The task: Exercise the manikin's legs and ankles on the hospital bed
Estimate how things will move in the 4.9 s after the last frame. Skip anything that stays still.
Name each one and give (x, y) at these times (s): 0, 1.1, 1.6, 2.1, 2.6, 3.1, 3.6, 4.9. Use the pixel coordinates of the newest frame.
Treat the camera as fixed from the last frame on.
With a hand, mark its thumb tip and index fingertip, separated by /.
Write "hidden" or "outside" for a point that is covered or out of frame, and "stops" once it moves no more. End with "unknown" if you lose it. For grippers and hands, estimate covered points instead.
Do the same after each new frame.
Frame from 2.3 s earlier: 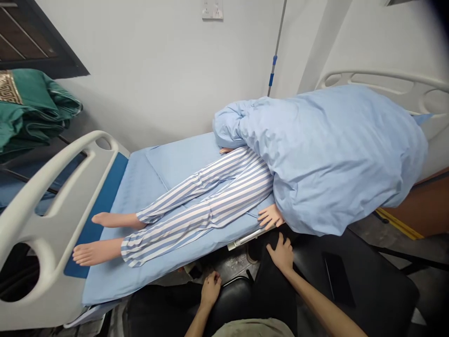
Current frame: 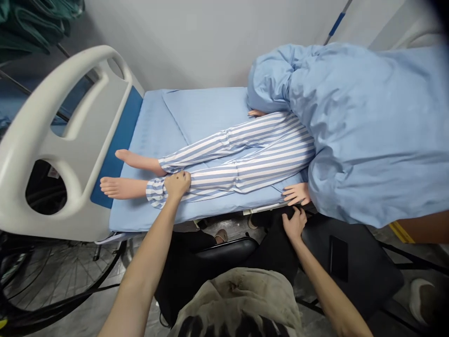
manikin in striped pajamas: (235, 168) (235, 168) (235, 168) (235, 168) (235, 168) (235, 170) (237, 168) (247, 156)
right hand: (284, 213)/(291, 207) (237, 222)/(238, 220) (247, 210)/(248, 209) unknown

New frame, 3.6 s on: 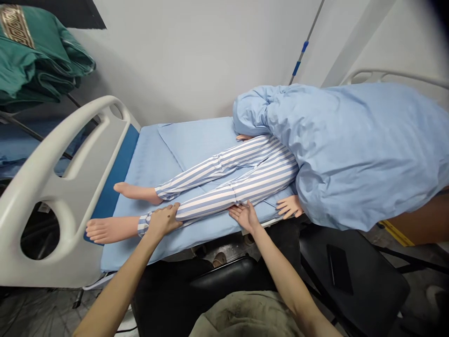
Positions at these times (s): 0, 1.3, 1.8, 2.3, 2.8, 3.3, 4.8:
manikin in striped pajamas: (232, 189) (237, 178) (238, 171) (238, 173) (233, 181) (226, 184) (238, 173)
left hand: (179, 220)/(178, 208) (182, 216)/(175, 200) (179, 208)/(171, 195) (176, 207)/(167, 198) (159, 204)/(153, 194) unknown
right hand: (244, 198)/(235, 204) (279, 189)/(268, 188) (278, 187)/(268, 184) (276, 188)/(268, 185) (269, 188)/(264, 186) (263, 190)/(259, 185) (282, 172)/(272, 166)

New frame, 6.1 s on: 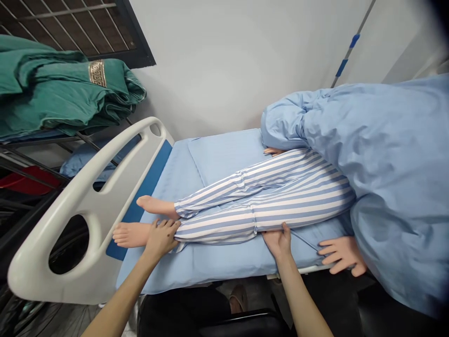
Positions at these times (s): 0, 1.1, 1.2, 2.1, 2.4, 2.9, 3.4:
manikin in striped pajamas: (253, 208) (266, 191) (264, 193) (263, 203) (256, 209) (252, 209) (253, 212)
right hand: (282, 220)/(274, 214) (335, 206)/(314, 193) (334, 208)/(314, 193) (313, 214)/(298, 206) (287, 219)/(278, 211) (283, 221)/(275, 211) (281, 222)/(274, 214)

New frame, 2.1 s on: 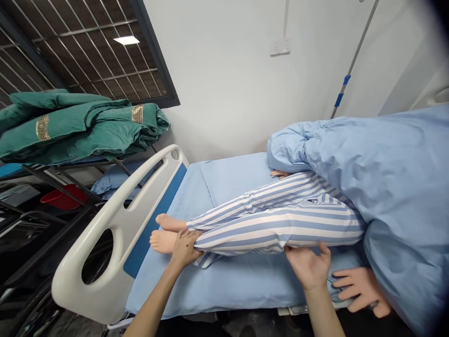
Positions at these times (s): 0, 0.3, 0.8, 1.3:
manikin in striped pajamas: (270, 225) (264, 232) (260, 231) (261, 234)
left hand: (199, 245)/(205, 235) (182, 253)/(189, 242) (175, 255)/(179, 245) (177, 259)/(180, 248)
right hand: (319, 238)/(304, 229) (295, 243)/(286, 234) (291, 244)/(283, 234) (290, 246)/(282, 238)

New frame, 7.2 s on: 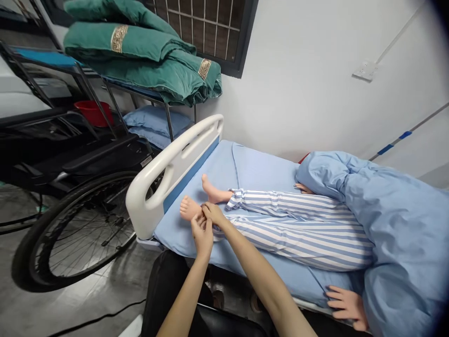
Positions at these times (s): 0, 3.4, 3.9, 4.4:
left hand: (209, 218)/(202, 214) (211, 214)/(220, 230) (208, 223)/(212, 223) (211, 213)/(220, 226)

